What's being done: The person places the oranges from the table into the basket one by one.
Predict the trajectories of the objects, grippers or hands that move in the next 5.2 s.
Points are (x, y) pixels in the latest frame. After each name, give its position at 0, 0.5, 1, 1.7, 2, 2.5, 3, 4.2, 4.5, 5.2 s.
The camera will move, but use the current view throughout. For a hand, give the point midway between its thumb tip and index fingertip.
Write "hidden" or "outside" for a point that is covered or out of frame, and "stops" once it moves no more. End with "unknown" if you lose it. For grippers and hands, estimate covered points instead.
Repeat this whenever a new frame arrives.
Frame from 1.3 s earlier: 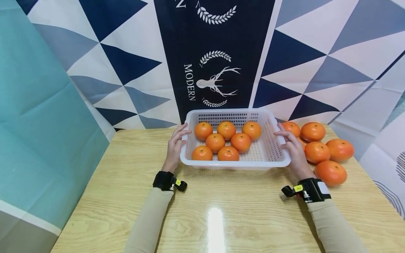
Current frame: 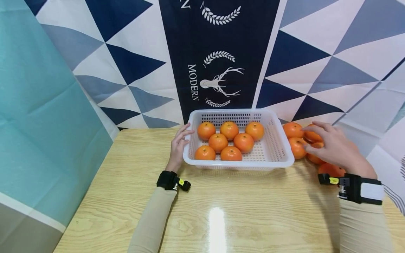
orange: (297, 148) (297, 148) (297, 146) (296, 146) (300, 144) (309, 135) (288, 128) (260, 148) (261, 152) (262, 154)
right hand: (310, 139) (295, 145) (294, 149) (295, 149) (305, 143) (312, 136) (292, 129) (261, 149) (262, 154) (264, 157)

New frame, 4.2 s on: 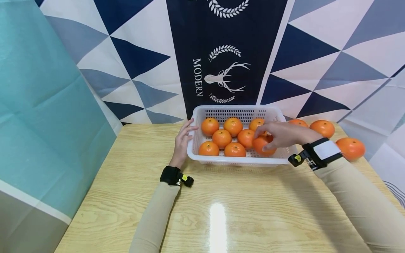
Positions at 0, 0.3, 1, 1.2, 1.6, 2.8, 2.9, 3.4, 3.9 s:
right hand: (265, 146) (266, 151) (268, 154) (268, 154) (267, 151) (301, 122) (301, 122) (299, 118) (297, 124)

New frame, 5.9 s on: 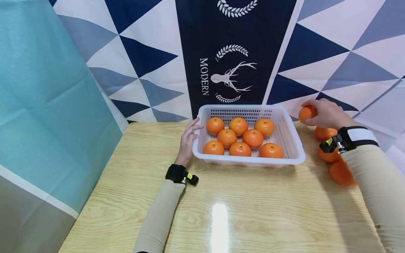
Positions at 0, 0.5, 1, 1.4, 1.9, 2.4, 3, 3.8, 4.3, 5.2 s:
orange: (308, 115) (307, 110) (289, 107) (272, 106) (247, 110) (233, 113) (226, 116) (226, 119) (226, 119) (230, 119)
right hand: (311, 114) (310, 111) (292, 107) (274, 107) (249, 111) (235, 113) (229, 116) (229, 120) (229, 119) (235, 115)

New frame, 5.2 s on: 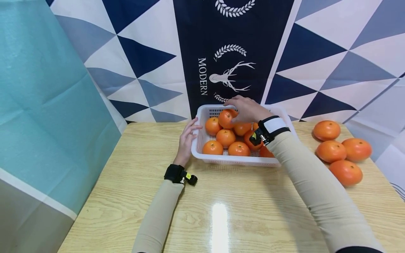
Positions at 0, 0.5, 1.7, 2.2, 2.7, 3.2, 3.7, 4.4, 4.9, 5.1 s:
right hand: (234, 115) (248, 113) (298, 113) (316, 117) (324, 121) (322, 126) (322, 127) (322, 131) stops

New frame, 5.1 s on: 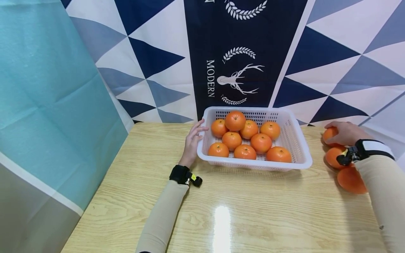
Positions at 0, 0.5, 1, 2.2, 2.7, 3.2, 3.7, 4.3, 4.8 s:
orange: (332, 136) (337, 132) (343, 121) (312, 107) (298, 107) (284, 108) (268, 110) (265, 113) (262, 117)
right hand: (332, 136) (336, 132) (344, 121) (315, 107) (301, 107) (287, 109) (270, 112) (267, 116) (264, 119)

